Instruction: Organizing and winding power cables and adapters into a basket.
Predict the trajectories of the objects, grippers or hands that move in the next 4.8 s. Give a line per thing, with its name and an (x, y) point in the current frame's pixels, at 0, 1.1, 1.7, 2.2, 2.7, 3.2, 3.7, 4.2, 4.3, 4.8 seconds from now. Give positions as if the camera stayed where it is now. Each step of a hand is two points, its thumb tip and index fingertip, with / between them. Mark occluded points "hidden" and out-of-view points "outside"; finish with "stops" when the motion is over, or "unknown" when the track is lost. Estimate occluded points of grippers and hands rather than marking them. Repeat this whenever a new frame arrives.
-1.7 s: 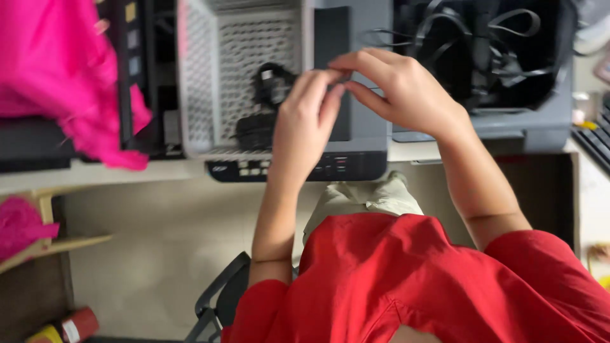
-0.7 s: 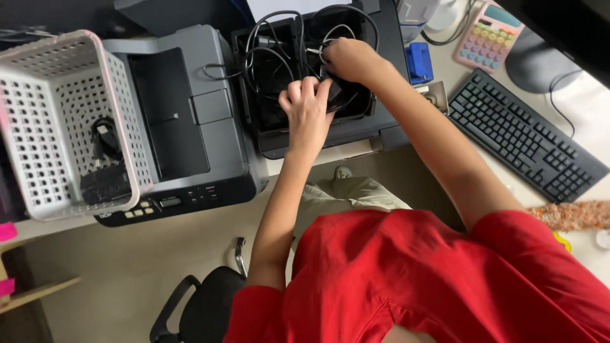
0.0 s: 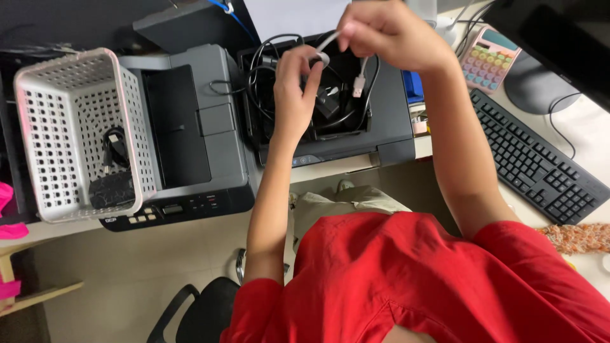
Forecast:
white USB cable: (332, 41) (291, 97) (265, 134) (218, 158) (168, 173) (177, 185) (174, 195) (158, 186) stops
left hand: (323, 68)/(309, 44) (269, 74)/(275, 41) (230, 127)/(244, 117) (217, 178)/(237, 179) (170, 172)/(193, 170) (180, 173)/(199, 178) (151, 170)/(171, 181) (127, 167)/(150, 173) (134, 166)/(154, 176) (119, 162)/(143, 175)
right hand: (344, 36)/(347, 50) (329, 121)/(329, 116) (298, 157)/(298, 150) (244, 144)/(249, 139) (201, 191)/(183, 186) (187, 201)/(167, 194) (171, 185)/(180, 170) (169, 195)/(153, 175) (173, 182)/(161, 172) (170, 178)/(166, 165)

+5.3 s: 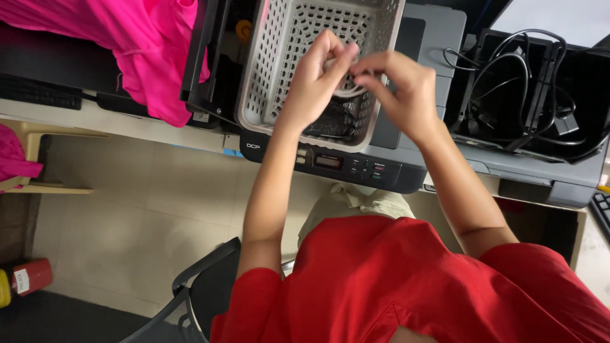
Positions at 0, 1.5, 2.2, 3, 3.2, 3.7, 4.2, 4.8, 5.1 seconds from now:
white USB cable: (349, 90) (337, 78) (345, 49) stops
thick black power cord: (523, 76) (523, 76) (523, 76) (494, 81) (533, 76) (598, 29) (570, 22) (595, 41) (576, 94)
left hand: (347, 47)/(339, 61) (334, 89)/(325, 71) (455, 117)/(460, 96) (467, 103)/(457, 91) (500, 105)/(506, 96) (527, 49)/(561, 44) (453, 27)/outside (513, 57)/(527, 65) (594, 74)/(592, 65)
right hand: (354, 84)/(359, 71) (342, 69)/(338, 63) (474, 113)/(474, 101) (492, 123)/(494, 112) (542, 92)/(570, 51) (569, 59)/(557, 64) (585, 74)/(571, 83) (578, 85)/(583, 82) (556, 130)/(579, 132)

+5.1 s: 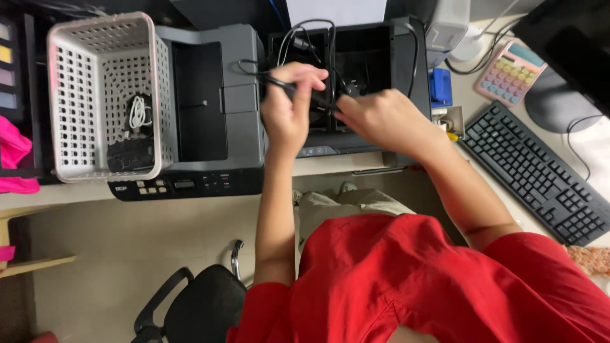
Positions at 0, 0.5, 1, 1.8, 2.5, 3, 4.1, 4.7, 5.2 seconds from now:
thick black power cord: (310, 95) (380, 109) (275, 52) (360, 112) (266, 88) (313, 95) (314, 101) (241, 87) (261, 90)
left hand: (309, 78)/(305, 71) (380, 138)/(391, 136) (277, 33)/(263, 3) (370, 144)/(366, 147) (253, 73)/(260, 66) (336, 107)/(341, 100) (323, 116)/(346, 96) (245, 87)/(253, 77) (252, 98)/(267, 94)
right hand: (336, 120)/(355, 115) (383, 27)/(405, 49) (354, 107)/(371, 102) (357, 74)/(391, 51) (341, 132)/(336, 127) (370, 82)/(382, 64) (358, 111)/(371, 88) (324, 136)/(314, 111) (346, 141)/(321, 124)

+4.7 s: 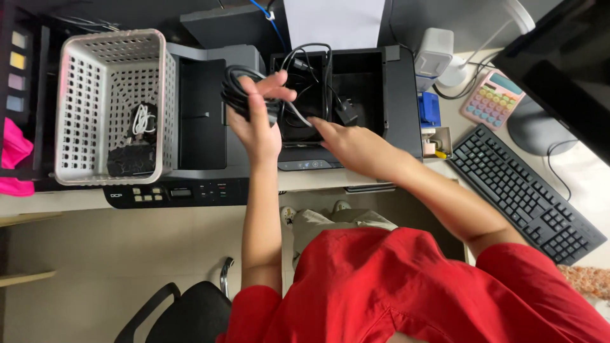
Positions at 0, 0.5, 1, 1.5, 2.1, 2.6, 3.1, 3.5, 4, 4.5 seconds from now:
thick black power cord: (248, 95) (267, 99) (272, 103) (324, 111) (345, 141) (352, 142) (344, 110) (348, 106) (353, 103) (351, 107)
left hand: (253, 95)/(260, 87) (258, 105)/(272, 103) (232, 97)/(246, 103) (329, 119)/(340, 123) (347, 161)/(343, 164) (349, 145)/(350, 137) (337, 107)/(341, 110) (348, 110)/(339, 104) (349, 108)/(342, 91) (348, 110)/(339, 92)
right hand: (324, 146)/(315, 122) (346, 149)/(322, 132) (357, 126)/(335, 116) (365, 144)/(357, 139) (356, 159)/(330, 123) (375, 124)/(361, 105) (369, 100)/(358, 82) (361, 105)/(356, 82) (363, 96)/(358, 80) (365, 100)/(361, 100)

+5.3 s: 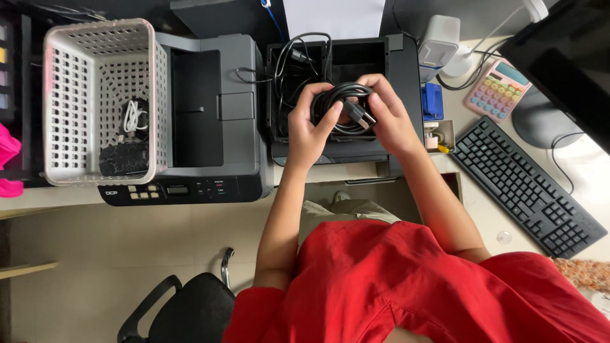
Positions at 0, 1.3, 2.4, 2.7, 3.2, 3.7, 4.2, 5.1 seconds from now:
thick black power cord: (343, 108) (187, 133) (145, 115) (156, 94) (190, 52) (199, 71) (177, 73) (163, 77)
left hand: (340, 105)/(333, 90) (189, 133)/(164, 120) (126, 134)/(126, 103) (147, 114)/(143, 97) (191, 63)/(182, 50) (191, 63)/(187, 48) (173, 73)/(167, 59) (157, 81)/(146, 63)
right hand: (374, 95)/(357, 91) (210, 140)/(191, 120) (155, 111)/(147, 91) (161, 95)/(157, 78) (199, 59)/(198, 41) (193, 68)/(199, 57) (177, 68)/(174, 61) (170, 83)/(148, 60)

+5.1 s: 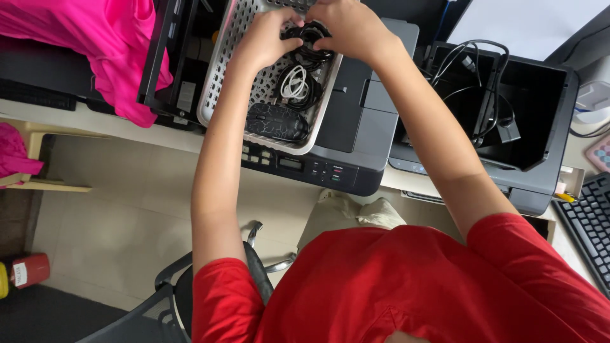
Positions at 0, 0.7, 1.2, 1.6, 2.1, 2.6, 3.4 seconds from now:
thick black power cord: (310, 43) (312, 27) (319, 29) (330, 23) stops
black adapter with thin cable: (490, 93) (490, 93) (490, 93) (490, 93) (490, 93) (545, 82) outside
left hand: (301, 44)/(299, 21) (296, 37)/(291, 20) (302, 30)/(295, 9) (386, 88)/(381, 73) (451, 101)/(460, 79) (440, 64)/(447, 56) (496, 72)/(496, 59)
right hand: (317, 52)/(309, 20) (327, 24)/(302, 6) unknown

